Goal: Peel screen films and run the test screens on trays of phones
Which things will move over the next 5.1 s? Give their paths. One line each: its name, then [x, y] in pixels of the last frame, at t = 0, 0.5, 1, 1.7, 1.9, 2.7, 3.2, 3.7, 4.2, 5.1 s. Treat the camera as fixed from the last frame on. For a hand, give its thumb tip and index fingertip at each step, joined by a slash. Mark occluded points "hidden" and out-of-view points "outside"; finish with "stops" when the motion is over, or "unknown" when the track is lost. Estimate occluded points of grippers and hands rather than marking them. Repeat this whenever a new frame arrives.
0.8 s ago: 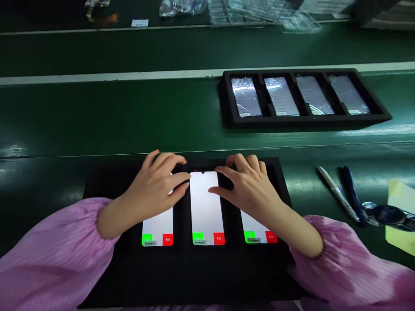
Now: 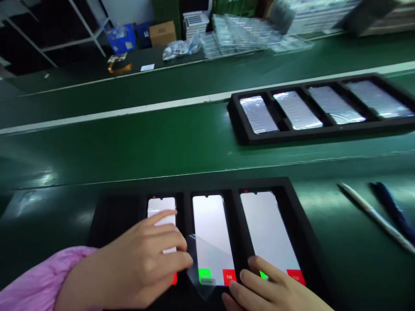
clear screen film with label: [209, 262] [199, 239] [207, 236] [209, 194] [211, 194] [226, 194] [219, 195] [229, 234] stops
clear screen film with label: [162, 238] [162, 238] [162, 238] [162, 238] [162, 238] [162, 238] [162, 238] [162, 238] [154, 239] [178, 231]
left hand: [172, 262]/[191, 272] [172, 211]/[185, 217] [156, 211]/[171, 204] [131, 207]/[134, 195] [138, 206]/[138, 194] [169, 197]/[171, 196] [170, 230]/[174, 234] outside [141, 222]/[151, 227] [165, 209]/[181, 199]

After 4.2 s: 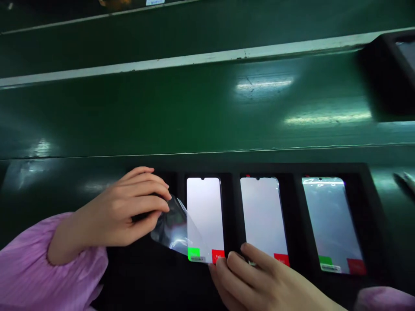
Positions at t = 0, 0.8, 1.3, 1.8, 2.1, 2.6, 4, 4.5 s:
clear screen film with label: [180, 230] [204, 218] [205, 183] [206, 186] [208, 188] [207, 191] [201, 225] [210, 232]
left hand: [158, 206]/[170, 212] [184, 190]/[203, 181] [169, 180]/[178, 174] [154, 221]/[168, 212] [156, 214]/[170, 203] [162, 210]/[177, 199] [176, 287]/[190, 275] [163, 275]/[182, 262]
right hand: [220, 280]/[214, 277] [226, 275]/[216, 271] [226, 174]/[229, 176] [229, 178]/[232, 178] [229, 182]/[234, 181] [227, 186]/[233, 185] [219, 212]/[222, 212] outside/[261, 273]

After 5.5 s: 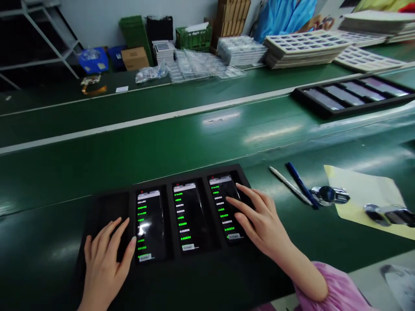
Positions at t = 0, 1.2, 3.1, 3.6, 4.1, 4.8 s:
right hand: [238, 210]/[229, 197] [220, 205]/[216, 197] [244, 257]/[234, 236] [192, 206]/[195, 190] [248, 211]/[237, 203] [241, 211]/[234, 198]

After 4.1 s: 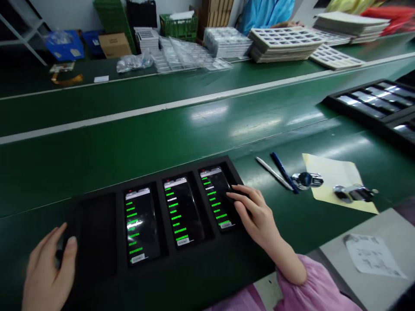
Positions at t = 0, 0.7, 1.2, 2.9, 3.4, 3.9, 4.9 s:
left hand: [76, 241]/[68, 222] [80, 241]/[72, 224] [175, 215]/[176, 200] unknown
right hand: [238, 200]/[228, 194] [232, 201]/[225, 189] [240, 192]/[232, 182] [242, 202]/[232, 191] [228, 175]/[221, 170] [250, 226]/[239, 210] [226, 231]/[218, 218]

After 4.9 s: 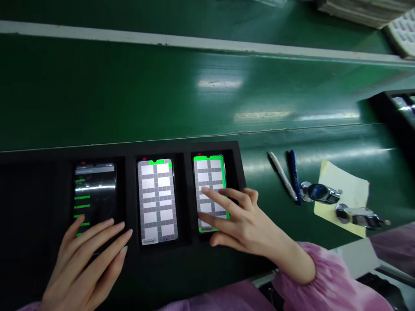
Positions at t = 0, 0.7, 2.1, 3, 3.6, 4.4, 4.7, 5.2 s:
left hand: [116, 242]/[131, 235] [118, 243]/[131, 233] [119, 240]/[130, 234] [120, 242]/[130, 235] [120, 239]/[129, 234] [119, 243]/[128, 238] [116, 249]/[128, 244] [107, 254]/[117, 250]
right hand: [206, 238]/[199, 215] [210, 174]/[199, 162] [244, 230]/[228, 207] [238, 206]/[223, 185] [204, 199]/[198, 174] [227, 212]/[214, 185] [181, 204]/[173, 179] [231, 193]/[211, 184]

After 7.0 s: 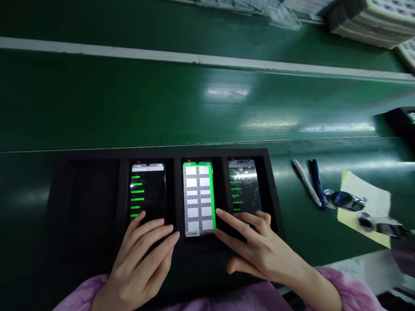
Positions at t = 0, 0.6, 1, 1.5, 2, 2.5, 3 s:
right hand: [228, 265]/[216, 230] [194, 275]/[189, 235] [190, 223]/[186, 200] [199, 179]/[192, 165] [209, 260]/[201, 223] [201, 252]/[194, 220] [214, 232]/[206, 206]

